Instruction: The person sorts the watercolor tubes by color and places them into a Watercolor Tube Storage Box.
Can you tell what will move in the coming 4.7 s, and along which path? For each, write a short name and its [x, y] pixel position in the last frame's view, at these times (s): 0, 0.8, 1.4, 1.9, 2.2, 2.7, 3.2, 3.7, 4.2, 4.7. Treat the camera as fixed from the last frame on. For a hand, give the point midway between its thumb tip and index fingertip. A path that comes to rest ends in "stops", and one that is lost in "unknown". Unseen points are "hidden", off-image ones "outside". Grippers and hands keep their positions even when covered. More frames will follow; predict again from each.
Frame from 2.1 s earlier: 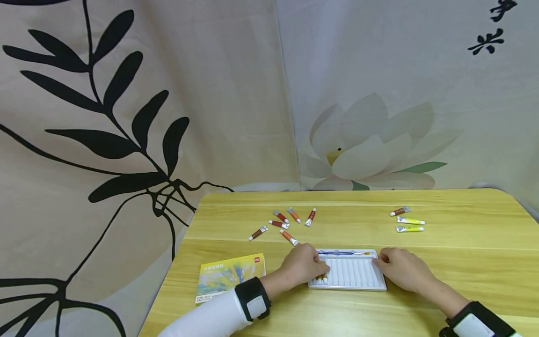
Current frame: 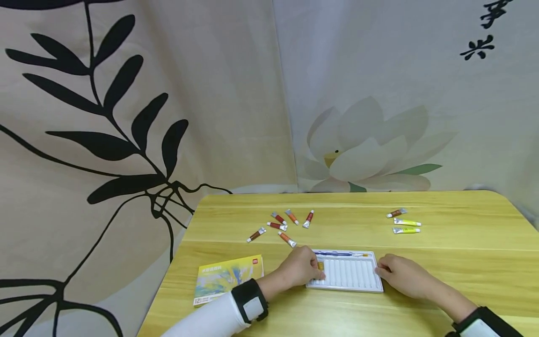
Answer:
brown paint tube: [256, 234] [257, 232] [257, 231] [257, 226] [270, 224] [297, 239] [317, 259] [324, 266] stops
left hand: [315, 275] [266, 228] [256, 233] [259, 227] [272, 227] [299, 240] [316, 261] [321, 267] stops

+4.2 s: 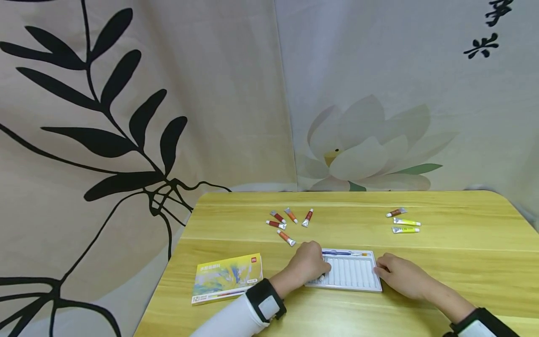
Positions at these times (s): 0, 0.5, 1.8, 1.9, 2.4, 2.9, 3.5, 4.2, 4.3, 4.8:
left hand: [320, 268] [320, 270] [323, 280] [323, 280] [321, 276] [321, 275] [302, 269] stops
right hand: [374, 272] [374, 272] [374, 272] [374, 272] [374, 273] [374, 273] [373, 271] [373, 261] [375, 251] [390, 209]

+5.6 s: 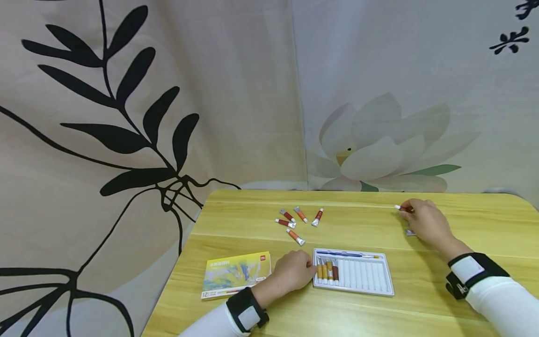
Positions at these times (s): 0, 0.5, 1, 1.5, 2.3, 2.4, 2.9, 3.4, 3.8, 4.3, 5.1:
brown paint tube: [405, 209] [389, 220] [368, 249] [356, 262] [354, 271] [353, 271] [339, 261] [339, 267] stops
left hand: [309, 272] [314, 257] [337, 247] [344, 262] [350, 273] [350, 273] [339, 264] [336, 268] [334, 271] [341, 271] [335, 276]
right hand: [397, 211] [381, 224] [361, 253] [353, 267] [350, 273] [350, 272] [376, 257] [394, 269] [390, 271] [389, 272] [387, 274]

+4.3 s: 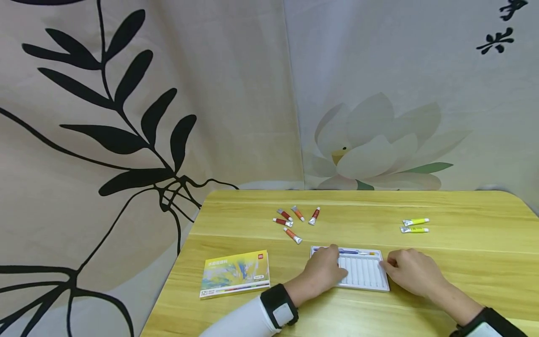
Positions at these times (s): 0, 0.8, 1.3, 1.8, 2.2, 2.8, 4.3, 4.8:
left hand: [337, 268] [331, 272] [334, 274] [335, 274] [335, 273] [332, 272] [287, 249] [299, 245]

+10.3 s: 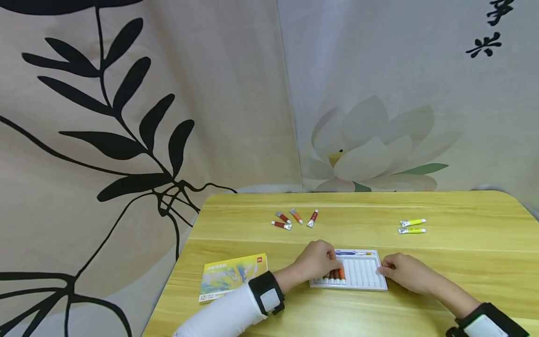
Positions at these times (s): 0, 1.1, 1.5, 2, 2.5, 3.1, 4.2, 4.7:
orange paint tube: [296, 216] [298, 217] [304, 222] [317, 225] [342, 253] [348, 265] hidden hidden
left hand: [333, 265] [293, 226] [295, 227] [314, 228] [339, 259] [345, 279] stops

